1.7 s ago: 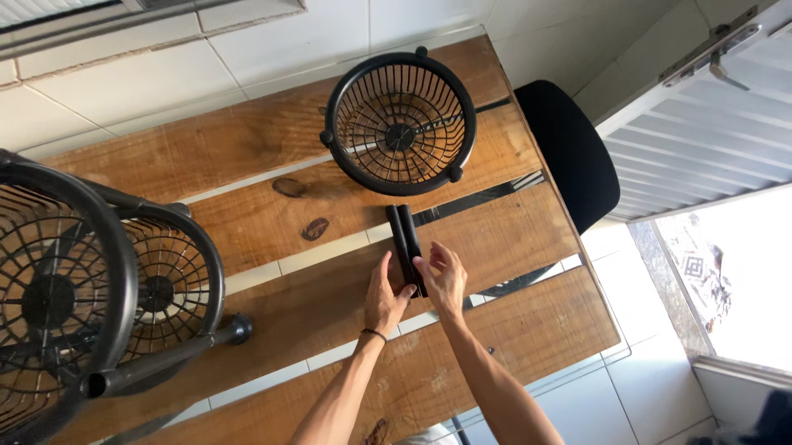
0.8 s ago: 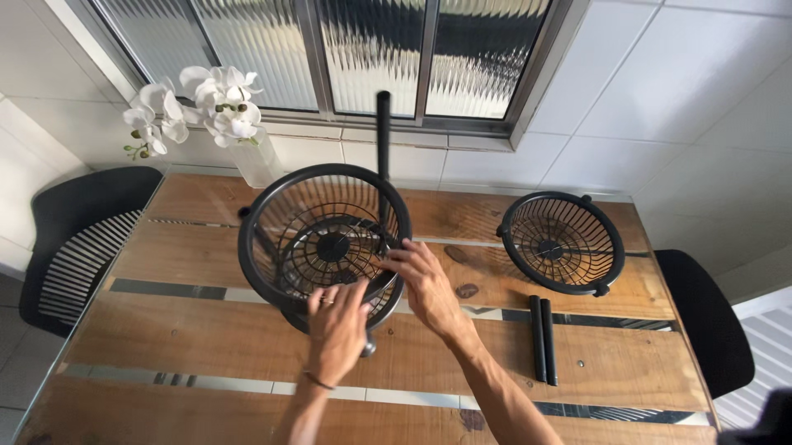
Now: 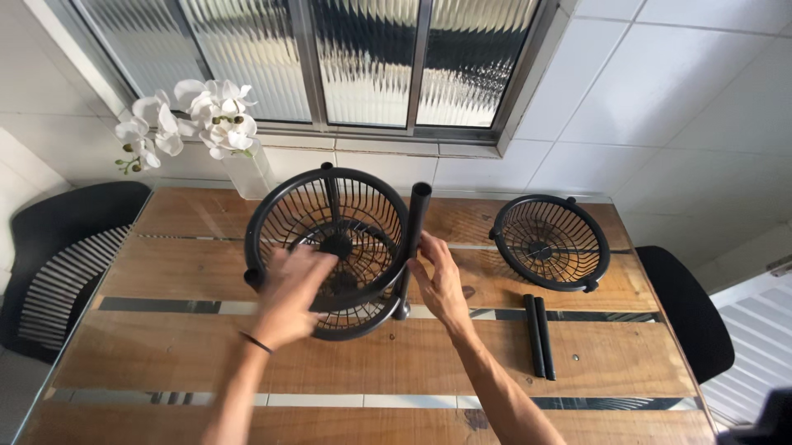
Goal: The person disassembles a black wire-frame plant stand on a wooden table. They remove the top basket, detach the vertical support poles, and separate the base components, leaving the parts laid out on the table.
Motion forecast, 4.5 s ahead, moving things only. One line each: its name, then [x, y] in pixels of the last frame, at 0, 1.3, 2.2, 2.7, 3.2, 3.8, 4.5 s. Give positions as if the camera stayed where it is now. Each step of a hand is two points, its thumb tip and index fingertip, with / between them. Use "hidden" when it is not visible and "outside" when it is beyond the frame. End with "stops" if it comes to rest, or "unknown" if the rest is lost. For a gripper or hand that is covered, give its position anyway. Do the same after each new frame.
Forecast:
black basket stand base with legs: [345, 282] [357, 282] [361, 282] [358, 282] [356, 281] [347, 295] [347, 295]
round black wire basket: [332, 242] [360, 245] [366, 245] [364, 245] [361, 246] [334, 261] [334, 261]
black plastic pole: [415, 225] [415, 268] [409, 273] [406, 270] [478, 267] [569, 345] [546, 322]
left hand: [314, 316]/[329, 258] [409, 307]/[399, 295] [406, 300]/[393, 305] [411, 310]/[394, 307] [425, 313]/[397, 299] [535, 356]/[524, 321] [542, 356]/[531, 316]
right hand: [409, 259]/[416, 230] [390, 254]/[400, 285] [392, 253]/[388, 281] [380, 271]/[384, 283] [453, 269]/[455, 268] [570, 350]/[579, 340] [543, 325]/[554, 320]

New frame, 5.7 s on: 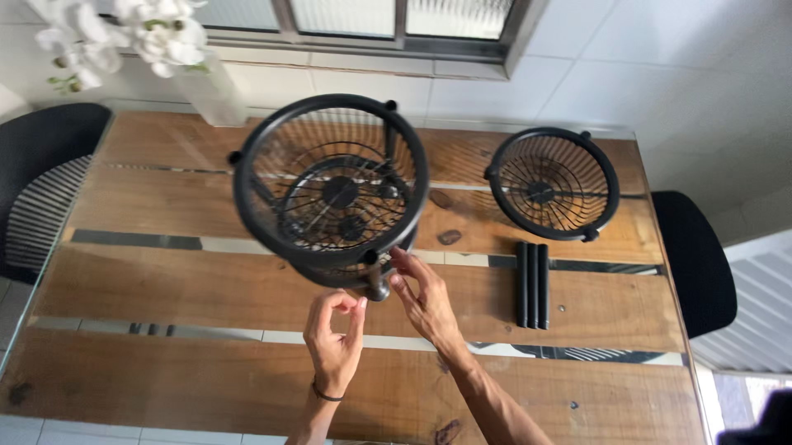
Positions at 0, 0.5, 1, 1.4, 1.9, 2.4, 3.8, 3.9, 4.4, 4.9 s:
black basket stand base with legs: [350, 227] [348, 246] [342, 245] [356, 245] [351, 264] [312, 312] [349, 266] [354, 252] [355, 227] [346, 236]
round black wire basket: [335, 185] [336, 209] [332, 210] [357, 211] [363, 216] [369, 236] [364, 226] [364, 218] [352, 193] [343, 193]
left hand: [363, 297]/[352, 298] [339, 308]/[328, 294] [304, 302]/[305, 295] [294, 288]/[289, 273] [293, 273]/[273, 262] [321, 257]/[297, 253] [258, 221]/[251, 230] [246, 214]/[246, 206] [318, 304]/[309, 276] [300, 284]/[297, 274]
right hand: [392, 278]/[396, 251] [342, 339]/[338, 306] [332, 304]/[313, 275] [322, 297]/[309, 277] [315, 289]/[309, 275] [331, 274]/[336, 254] [383, 334]/[369, 294] [373, 307]/[364, 289] [284, 291]/[289, 251] [333, 285]/[321, 259]

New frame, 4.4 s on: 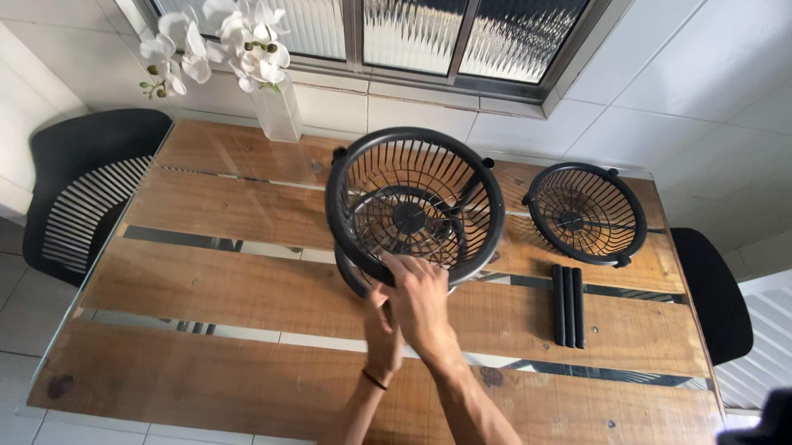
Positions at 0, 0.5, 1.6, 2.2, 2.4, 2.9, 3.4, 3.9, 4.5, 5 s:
black basket stand base with legs: [398, 247] [390, 256] [385, 289] [384, 296] [384, 288] [377, 277] [399, 256] [389, 255] [388, 304] [385, 298]
round black wire basket: [412, 213] [404, 212] [427, 213] [430, 216] [427, 215] [415, 224] [413, 215] [401, 217] [440, 227] [441, 224]
black plastic pole: hidden hidden hidden hidden hidden hidden hidden [394, 307] [374, 287] [369, 281]
left hand: [402, 305]/[388, 281] [391, 285]/[385, 276] [388, 231]/[371, 227] [386, 227]/[368, 239] [380, 223]/[364, 237] [356, 240]/[354, 238] [353, 266]/[345, 256] [400, 305]/[392, 294] [415, 252]/[399, 243] [408, 242]/[391, 237]
right hand: [378, 290]/[386, 253] [423, 286]/[416, 261] [420, 254]/[415, 229] [418, 253]/[410, 226] [412, 257]/[406, 229] [444, 314]/[435, 252] [411, 297]/[410, 272] [414, 300]/[415, 266] [437, 262]/[437, 242] [434, 256]/[431, 234]

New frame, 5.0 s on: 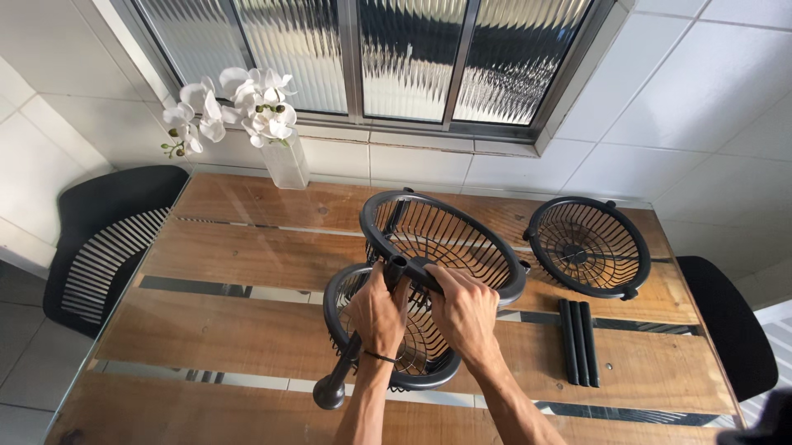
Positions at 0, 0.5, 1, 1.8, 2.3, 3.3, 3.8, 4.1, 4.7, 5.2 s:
black basket stand base with legs: [391, 329] [396, 321] [384, 307] [337, 282] stops
round black wire basket: [439, 253] [444, 249] [423, 242] [481, 262] [509, 273] [467, 226] [576, 215] [587, 229] [577, 240] [585, 243]
black plastic pole: [374, 311] [364, 313] [320, 320] [283, 322] stops
left hand: [409, 272]/[393, 267] [399, 276]/[386, 292] [329, 298]/[333, 302] [434, 313]/[389, 273] [456, 300]/[440, 277] [431, 248]/[419, 234] [533, 227]/[518, 212] [550, 237]/[533, 222] [539, 252]/[520, 239] [522, 253]/[501, 228]
right hand: [434, 285]/[430, 263] [442, 280]/[432, 260] [437, 308]/[424, 287] [497, 345]/[482, 327] [580, 325]/[594, 301] [514, 253]/[523, 239] [625, 259]/[639, 247] [638, 272]/[649, 262] [629, 281]/[642, 271] [556, 276]/[566, 257]

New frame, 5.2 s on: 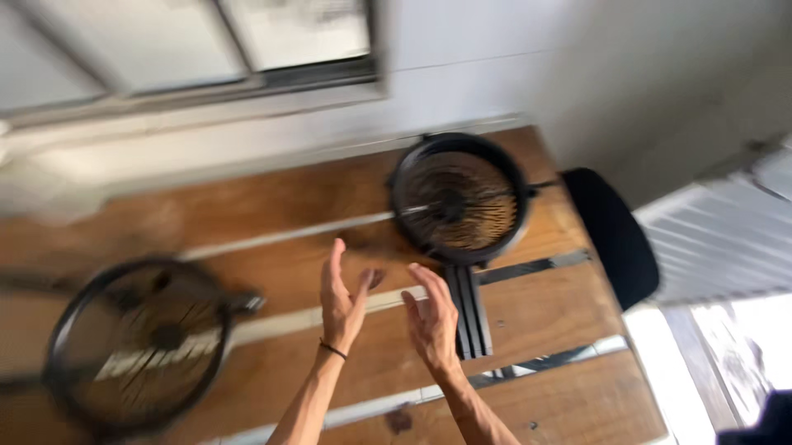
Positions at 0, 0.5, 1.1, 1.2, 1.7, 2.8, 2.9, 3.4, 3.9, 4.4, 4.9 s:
black basket stand base with legs: [161, 340] [161, 340] [161, 340] [204, 350] [244, 364] [256, 351] [255, 352] [259, 347] [251, 349] [258, 347] [245, 347]
black plastic pole: outside outside outside outside [206, 414] [257, 407] [256, 410] [278, 398] [257, 410] [270, 414] [302, 386]
left hand: [368, 270]/[337, 242] outside outside outside/[185, 430] outside [275, 444]/[252, 437] [271, 442]/[248, 436] [272, 421]/[261, 425] [280, 437]/[254, 429] [269, 423]/[260, 422] [273, 436]/[248, 436]
right hand: [407, 294]/[413, 270] outside outside outside outside/[155, 431] outside outside [241, 407]/[254, 430] outside [229, 423]/outside [265, 406]/[279, 421]

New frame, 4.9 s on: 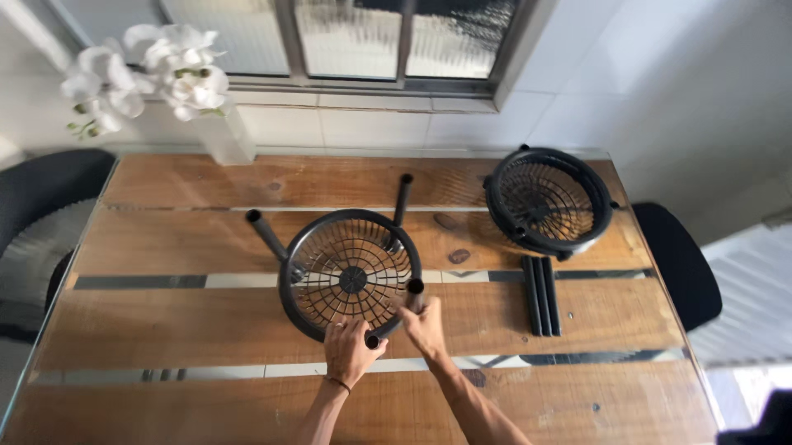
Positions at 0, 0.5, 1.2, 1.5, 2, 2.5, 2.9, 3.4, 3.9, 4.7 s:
black plastic pole: [531, 295] [531, 295] [531, 295] [531, 295] [531, 295] [526, 273] [521, 274] [511, 277] [522, 279] [533, 281]
black plastic pole: [541, 295] [541, 295] [541, 295] [541, 295] [541, 295] [534, 275] [529, 276] [516, 273] [522, 272] [534, 272]
black plastic pole: [552, 295] [552, 295] [552, 295] [552, 295] [552, 295] [544, 275] [537, 274] [522, 266] [525, 265] [535, 261]
black plastic pole: [413, 305] [505, 308] [506, 295] [507, 289] [505, 284] [506, 306] [501, 302] [507, 300] [518, 288] [533, 295]
left hand: [385, 340]/[367, 335] [489, 347]/[489, 314] [518, 312]/[508, 301] [521, 306]/[506, 292] [517, 301]/[504, 288] [492, 312]/[493, 298] [486, 302]/[493, 289] [503, 298]/[506, 285] [515, 291]/[499, 255] [480, 303]/[478, 296]
right hand: [396, 304]/[405, 319] [497, 319]/[513, 300] [545, 308]/[557, 288] [546, 305]/[559, 282] [532, 304]/[559, 279] [537, 300]/[560, 277] [543, 301]/[554, 275] [536, 295]/[536, 266] [540, 295]/[540, 269] [497, 276]/[499, 257]

